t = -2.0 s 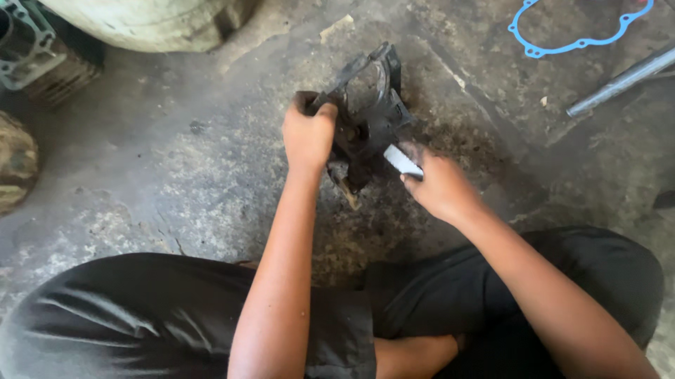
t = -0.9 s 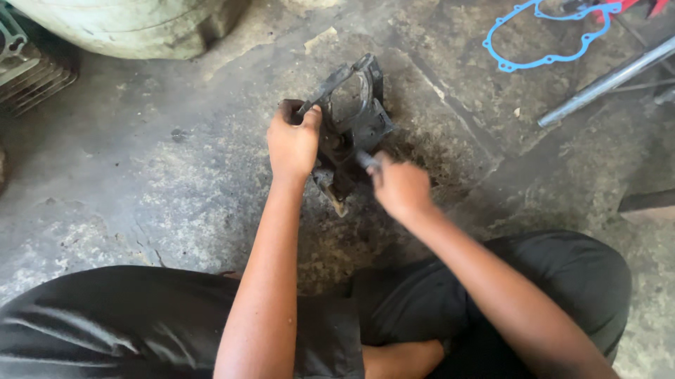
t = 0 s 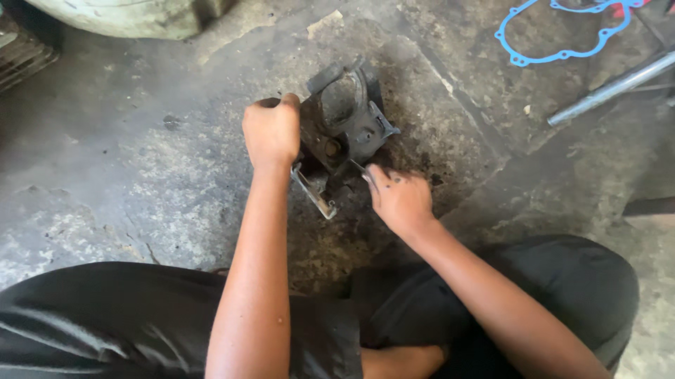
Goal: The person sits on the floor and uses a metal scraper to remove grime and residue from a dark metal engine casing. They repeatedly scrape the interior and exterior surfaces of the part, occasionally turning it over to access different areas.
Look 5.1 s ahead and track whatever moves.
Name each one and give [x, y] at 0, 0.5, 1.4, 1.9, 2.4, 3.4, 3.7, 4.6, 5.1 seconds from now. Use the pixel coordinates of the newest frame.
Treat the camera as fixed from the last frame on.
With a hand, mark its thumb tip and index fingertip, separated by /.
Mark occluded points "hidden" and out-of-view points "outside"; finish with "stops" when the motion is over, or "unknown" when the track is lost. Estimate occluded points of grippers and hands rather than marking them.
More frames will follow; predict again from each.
flat metal scraper: [366, 174] [366, 177] [383, 166] [371, 175] [364, 178] [391, 161] [383, 165] [382, 164] [379, 161]
left hand: [289, 94]/[287, 111] [289, 97]/[287, 114] [286, 96]/[284, 116] [283, 95]/[281, 115] [282, 98]/[279, 116] [274, 97]/[271, 114] [272, 99]/[267, 113] [273, 99]/[266, 118] [272, 102]/[271, 123]
right hand: [370, 172]/[379, 171] [375, 175]/[380, 179] [376, 169]/[383, 172] [370, 185]/[370, 182] [368, 183]/[370, 177] [390, 167]/[396, 165] [385, 171]/[392, 167] [374, 175]/[383, 176] [370, 176]/[376, 171]

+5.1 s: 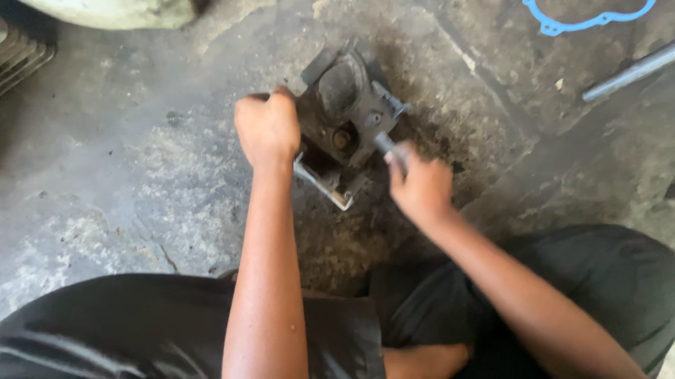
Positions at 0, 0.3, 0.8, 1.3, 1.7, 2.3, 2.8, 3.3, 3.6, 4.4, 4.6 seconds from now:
flat metal scraper: [392, 152] [396, 148] [402, 145] [402, 147] [388, 164] [402, 146] [397, 153] [409, 145] [422, 139] [385, 160] [386, 142]
left hand: [279, 91]/[278, 113] [284, 95]/[281, 115] [287, 94]/[281, 114] [285, 95]/[280, 112] [293, 85]/[287, 104] [288, 92]/[281, 113] stops
right hand: [383, 168]/[389, 163] [389, 165]/[395, 163] [391, 168]/[397, 163] [390, 164]/[401, 164] [390, 165]/[400, 163] [394, 160]/[405, 156] [391, 160]/[404, 159] [399, 158]/[412, 156] [416, 146]/[433, 136] [394, 161]/[402, 155] [393, 158]/[400, 156]

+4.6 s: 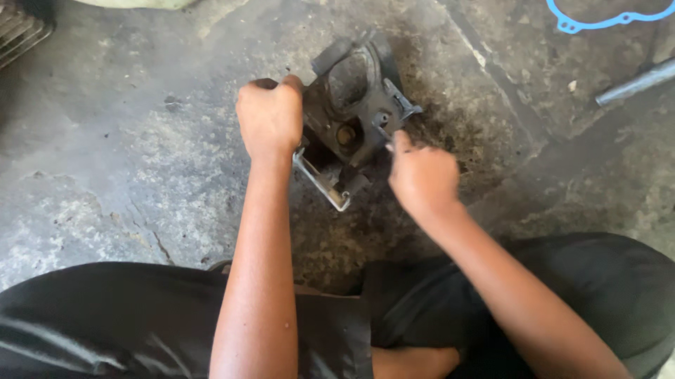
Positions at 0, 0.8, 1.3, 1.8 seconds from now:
dark metal engine casing: [350, 116] [351, 116] [349, 122] [351, 134]
flat metal scraper: [388, 140] [388, 141] [393, 138] [414, 158]
right hand: [394, 157]/[402, 155] [398, 158]/[397, 144] [404, 157]/[403, 148] [418, 174]/[417, 142]

